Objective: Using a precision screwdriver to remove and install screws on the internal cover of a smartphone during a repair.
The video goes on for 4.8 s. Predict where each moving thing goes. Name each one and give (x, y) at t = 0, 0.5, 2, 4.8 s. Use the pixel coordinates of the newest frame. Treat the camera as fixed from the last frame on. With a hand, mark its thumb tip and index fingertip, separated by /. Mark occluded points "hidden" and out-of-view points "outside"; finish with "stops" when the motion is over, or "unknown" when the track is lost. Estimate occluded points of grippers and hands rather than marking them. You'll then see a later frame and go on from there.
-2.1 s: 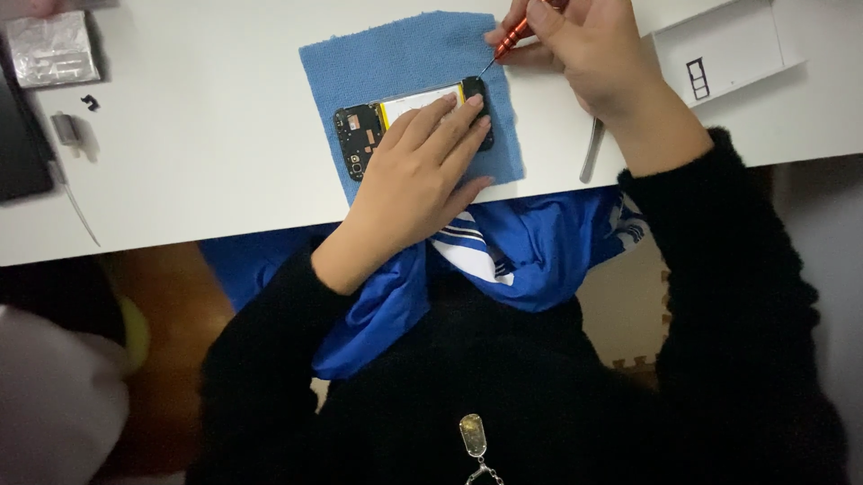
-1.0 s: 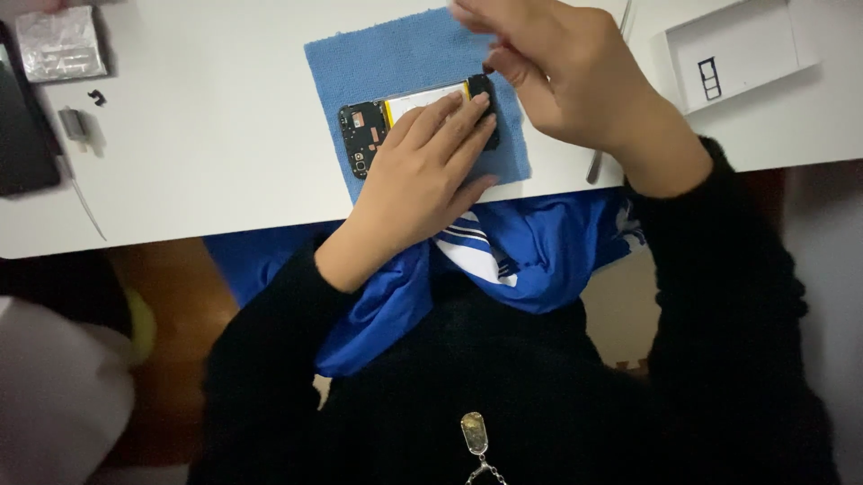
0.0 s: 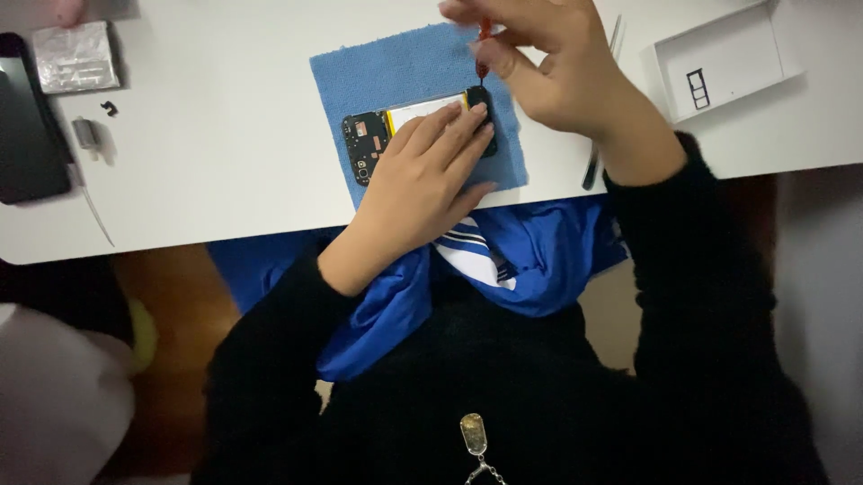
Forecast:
red precision screwdriver: (483, 40) (484, 43) (484, 38) outside
left hand: (492, 184)/(489, 126) (492, 185)/(490, 124) (492, 183)/(491, 125) (449, 137)/(442, 107)
right hand: (481, 45)/(454, 12) (476, 50)/(466, 28) (480, 48)/(459, 2) outside

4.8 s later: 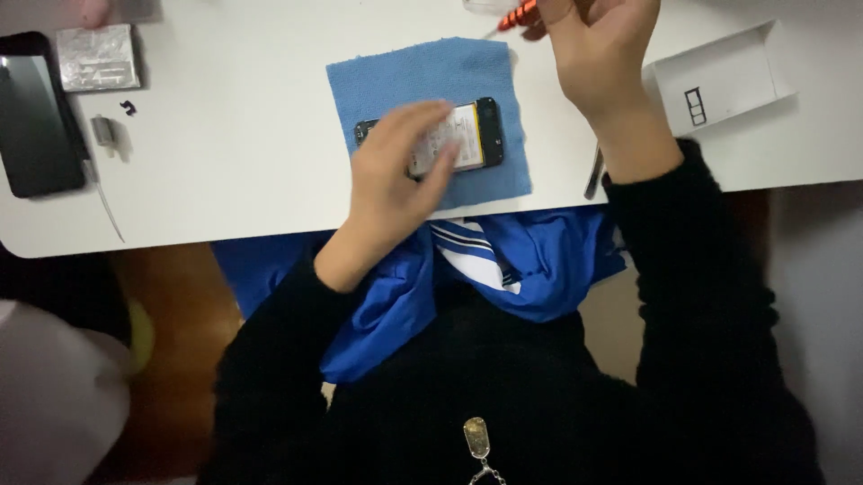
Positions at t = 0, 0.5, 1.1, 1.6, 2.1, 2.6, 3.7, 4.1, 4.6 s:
red precision screwdriver: (523, 13) (514, 53) (511, 61) (508, 70) (511, 74) (538, 108) (530, 113) (529, 114) (492, 140)
left hand: (457, 143)/(451, 114) (457, 141)/(442, 124) (451, 138)/(446, 134) (451, 138)/(445, 136) (461, 149)/(445, 118) (493, 190)/(488, 127) (493, 192)/(487, 127) (492, 190)/(488, 126) (491, 186)/(486, 135)
right hand: (539, 1)/outside (501, 53)/(524, 22) (493, 68)/(512, 29) (487, 78)/(510, 44) (498, 80)/(524, 44) (524, 101)/(541, 76) (513, 110)/(530, 83) (510, 119)/(518, 86) (480, 141)/(482, 117)

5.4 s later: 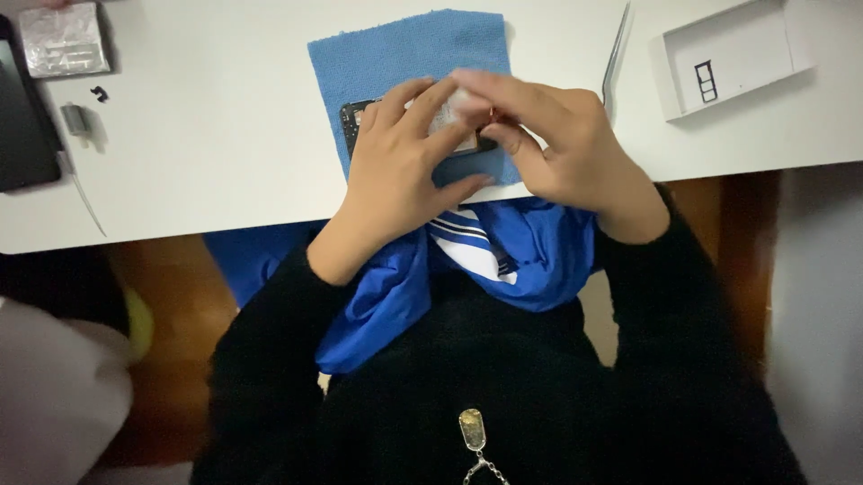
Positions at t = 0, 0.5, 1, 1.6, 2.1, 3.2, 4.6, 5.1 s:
right hand: (483, 128)/(469, 81) (487, 132)/(466, 101) (488, 134)/(464, 104) (473, 134)/(467, 110) (465, 135)/(474, 101) (461, 131)/(470, 85) unknown

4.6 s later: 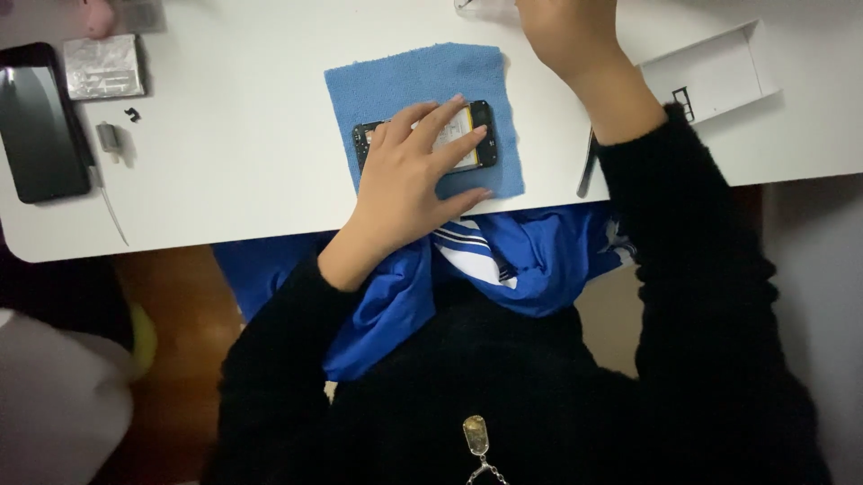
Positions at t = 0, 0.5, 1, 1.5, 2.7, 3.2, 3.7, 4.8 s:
red precision screwdriver: hidden hidden (539, 37) (536, 69) (527, 78) (508, 95) (508, 96) (502, 106)
left hand: (485, 193)/(479, 132) (485, 192)/(480, 132) (485, 188)/(479, 145) (484, 185)/(480, 154) (484, 188)/(480, 161) (481, 179)/(470, 147) (471, 168)/(457, 166) (471, 171)/(454, 172)

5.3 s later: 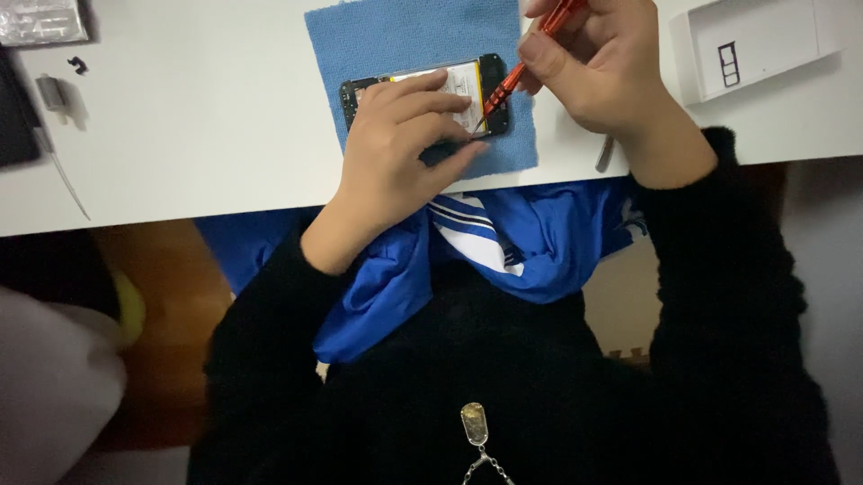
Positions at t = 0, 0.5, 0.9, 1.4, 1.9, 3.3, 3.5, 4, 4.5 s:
red precision screwdriver: (520, 65) (550, 45) (552, 45) (549, 49) (549, 49) (547, 54) (538, 60) (507, 99) (515, 79)
left hand: (482, 145)/(463, 136) (494, 154)/(489, 117) (493, 154)/(489, 119) (493, 153)/(489, 117) (495, 153)/(490, 121) (497, 152)/(489, 107) (496, 153)/(489, 107) (498, 150)/(494, 107) (496, 154)/(486, 111)
right hand: (526, 49)/(534, 24) (553, 4)/(574, 3) (548, 8)/(572, 10) (547, 10)/(568, 13) (544, 12)/(568, 18) (542, 14)/(563, 13) (547, 53)/(526, 17) (502, 96)/(475, 58) (497, 82)/(490, 35)

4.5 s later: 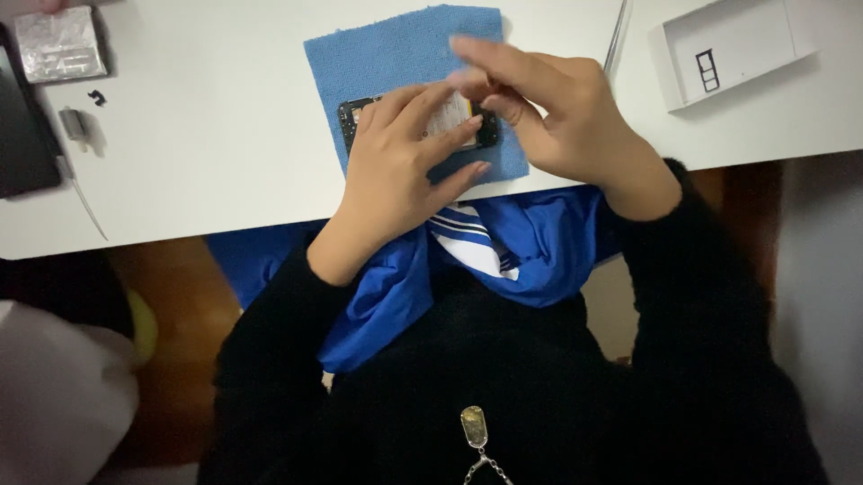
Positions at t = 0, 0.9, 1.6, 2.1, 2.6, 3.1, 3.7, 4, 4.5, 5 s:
red precision screwdriver: (496, 92) (507, 84) (504, 91) (508, 90) (511, 11) outside outside outside outside outside
left hand: (486, 163)/(474, 123) (487, 163)/(478, 118) (487, 164)/(476, 119) (485, 163)/(473, 121) outside outside outside outside outside outside
right hand: (481, 95)/(470, 52) (494, 101)/(487, 39) (502, 94)/(488, 54) (482, 83)/(488, 59) unknown

